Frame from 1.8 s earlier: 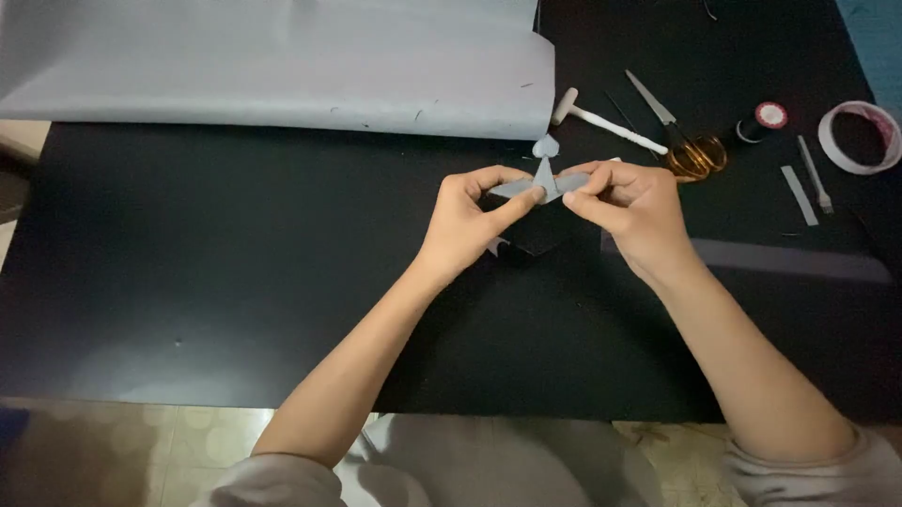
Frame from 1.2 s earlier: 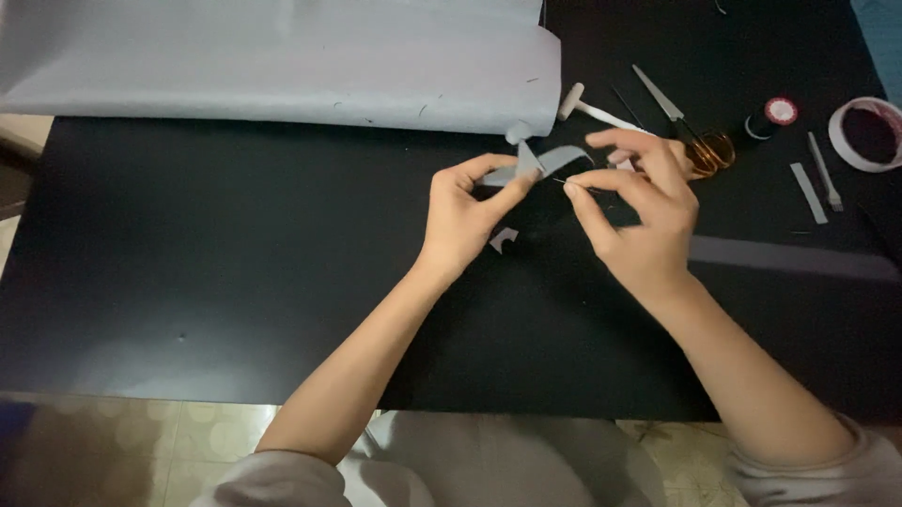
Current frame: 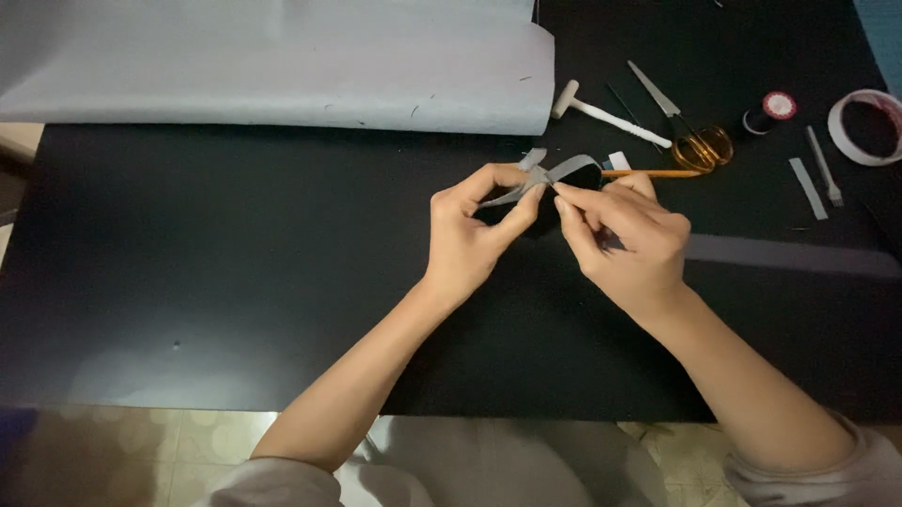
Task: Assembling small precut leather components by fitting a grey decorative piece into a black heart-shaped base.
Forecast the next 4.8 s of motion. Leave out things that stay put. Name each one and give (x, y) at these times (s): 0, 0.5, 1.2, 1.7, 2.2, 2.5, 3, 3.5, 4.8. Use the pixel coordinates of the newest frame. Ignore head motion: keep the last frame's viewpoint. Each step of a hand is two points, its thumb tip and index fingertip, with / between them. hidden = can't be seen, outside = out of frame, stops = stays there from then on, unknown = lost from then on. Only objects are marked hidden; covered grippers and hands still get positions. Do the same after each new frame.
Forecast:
black leather heart with grey decorative piece: (543, 184) (551, 191) (560, 195) (563, 208) (586, 225) (588, 225) (547, 215) (551, 231) (543, 216)
sewing needle with black thread: (551, 184) (565, 197) hidden hidden hidden hidden hidden hidden hidden
left hand: (543, 191)/(542, 185) (551, 200)/(562, 176) (550, 206)/(557, 182) (550, 219)/(560, 194) (565, 244)/(578, 215) (567, 247)/(588, 223) (541, 192)/(542, 180) (551, 204)/(552, 196) (534, 198)/(541, 182)
right hand: (564, 200)/(559, 189) (576, 205)/(597, 155) (570, 203)/(574, 180) (586, 204)/(577, 186) (600, 220)/(601, 234) (607, 222)/(620, 214) (610, 151)/(599, 134) (565, 201)/(570, 205) (768, 87)/(781, 86)

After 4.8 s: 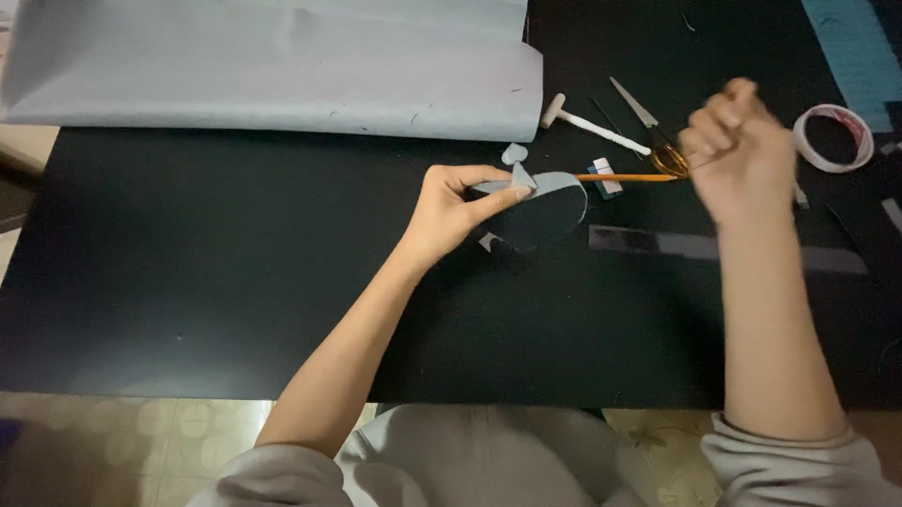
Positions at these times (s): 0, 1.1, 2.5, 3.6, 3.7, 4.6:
black leather heart with grey decorative piece: (531, 210) (535, 212) (613, 230) (599, 192) (589, 199) (560, 225)
left hand: (523, 192)/(529, 179) (524, 188)/(525, 183) (595, 203)/(594, 181) (574, 161)/(578, 146) (570, 172)/(575, 156) (557, 203)/(554, 196)
right hand: (730, 98)/(741, 97) (604, 162)/(576, 133) (675, 181)/(656, 166) (614, 157)/(606, 164) (630, 161)/(621, 192) (555, 199)/(570, 194)

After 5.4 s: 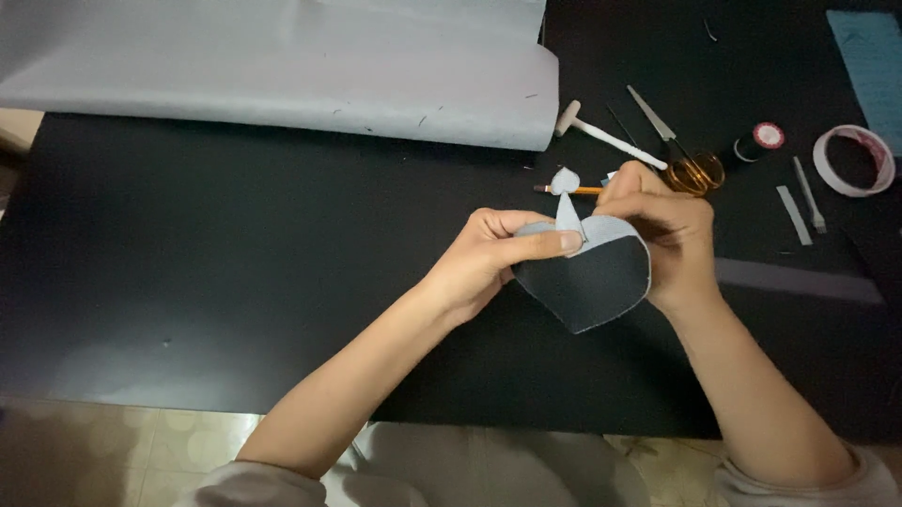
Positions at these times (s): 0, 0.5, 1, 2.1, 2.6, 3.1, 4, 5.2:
black leather heart with grey decorative piece: (582, 272) (579, 278) (576, 275) (575, 252) (572, 242) (574, 245) (576, 249) (548, 213)
sewing needle with black thread: hidden hidden hidden hidden (567, 243) (573, 249) (571, 256) (554, 201)
left hand: (573, 238)/(579, 233) (573, 245)/(583, 241) (571, 242)/(581, 239) (571, 244)/(573, 229) (567, 234)/(569, 222) (573, 238)/(573, 226) (572, 240)/(574, 228) (546, 211)/(549, 192)
right hand: (577, 228)/(586, 224) (579, 233)/(588, 235) (577, 233)/(589, 234) (586, 201)/(597, 226) (575, 199)/(582, 223) (573, 207)/(580, 225) (576, 212)/(593, 224) (555, 213)/(552, 215)

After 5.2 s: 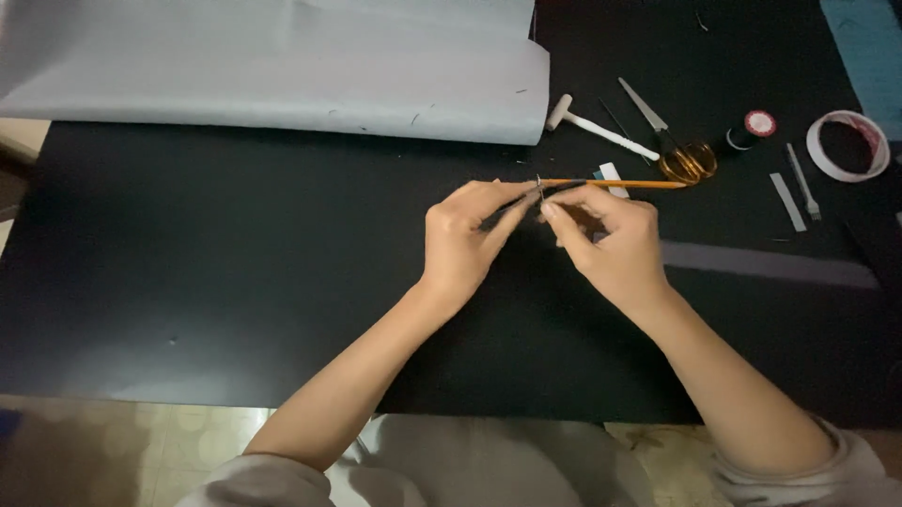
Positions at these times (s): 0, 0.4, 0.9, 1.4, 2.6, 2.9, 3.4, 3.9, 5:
black leather heart with grey decorative piece: (536, 206) (541, 199) (525, 182) (520, 183) (483, 158) (490, 161) (522, 200) (497, 188) (528, 223)
left hand: (533, 203)/(536, 184) (544, 207)/(545, 186) (521, 184)/(520, 176) (520, 182)/(510, 173) (484, 167)/(480, 186) (490, 177)/(485, 194) (522, 243)/(522, 233) (494, 175)/(490, 172) (527, 202)/(529, 195)
right hand: (543, 205)/(540, 207) (547, 210)/(541, 225) (529, 234)/(526, 244) (588, 192)/(582, 205) (896, 127)/(868, 147) (892, 133)/(878, 155) outside/(883, 160) (885, 138)/(868, 162) (564, 220)/(560, 208)

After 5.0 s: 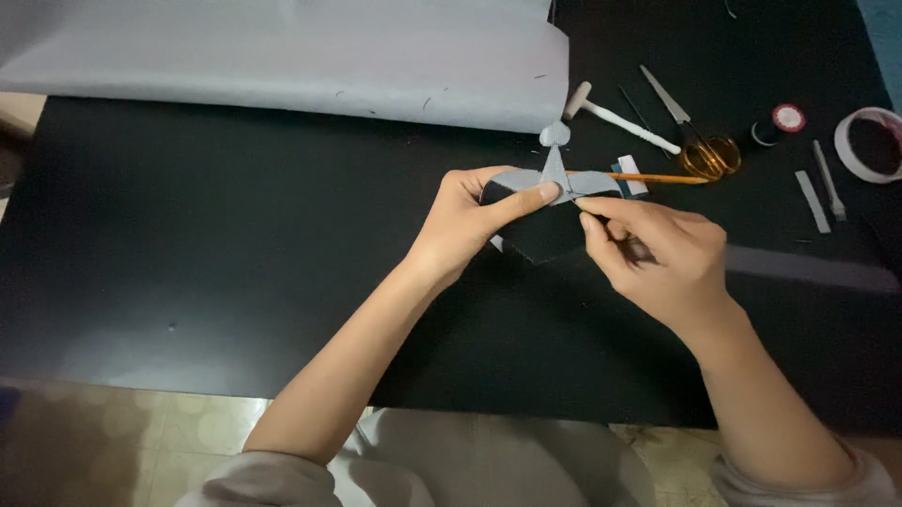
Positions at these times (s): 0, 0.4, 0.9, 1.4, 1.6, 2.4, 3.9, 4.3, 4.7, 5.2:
black leather heart with grey decorative piece: (547, 217) (549, 218) (549, 221) (554, 208) (554, 205) (559, 199) (589, 230) (584, 226) (592, 227) (580, 207)
left hand: (548, 195)/(549, 187) (559, 196)/(558, 190) (559, 197)/(560, 193) (563, 207)/(564, 191) (565, 210)/(568, 191) (564, 204)/(562, 184) (567, 273)/(593, 273) (582, 263)/(572, 275) (594, 261)/(573, 282) (552, 215)/(575, 210)
right hand: (586, 215)/(584, 202) (587, 215)/(586, 203) (587, 219)/(584, 206) (590, 218)/(580, 208) (590, 221)/(579, 208) (588, 219)/(582, 202) (589, 282)/(591, 266) (588, 296)/(609, 276) (588, 280)/(609, 269) (622, 233)/(619, 223)

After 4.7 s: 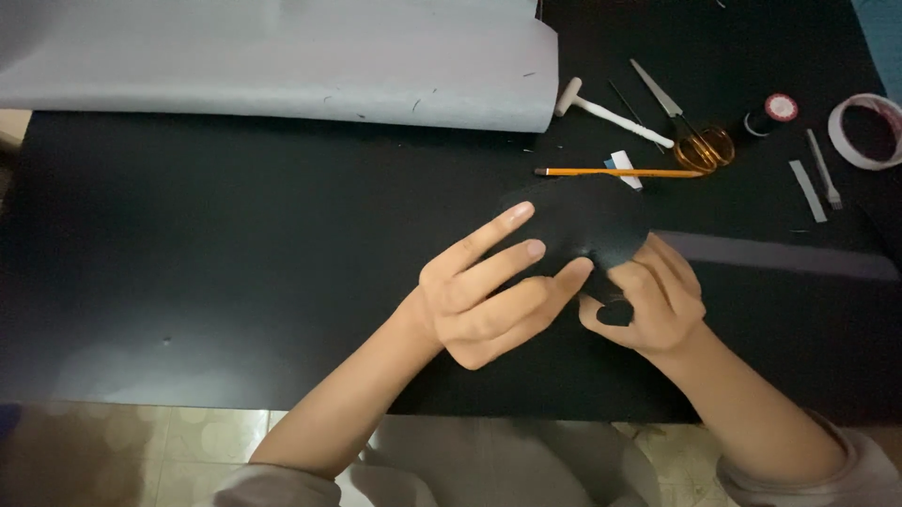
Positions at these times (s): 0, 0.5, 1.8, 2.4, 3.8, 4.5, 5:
black leather heart with grey decorative piece: (585, 224) (571, 205) (567, 242) (551, 233) (533, 216) (529, 214) (551, 223)
sewing needle with black thread: hidden (563, 192) (580, 213) hidden hidden hidden (591, 155)
left hand: (587, 259)/(566, 280) (544, 213)/(566, 208) (567, 233)/(575, 218) (549, 214)/(553, 202) (521, 196)/(527, 184) (513, 196)/(523, 182) (537, 204)/(546, 188)
right hand: (584, 276)/(604, 265) (615, 229)/(612, 219) (589, 191)/(580, 202) (711, 112)/(712, 127) (895, 101)/(892, 86) (889, 81)/(882, 78) (608, 156)/(602, 153)

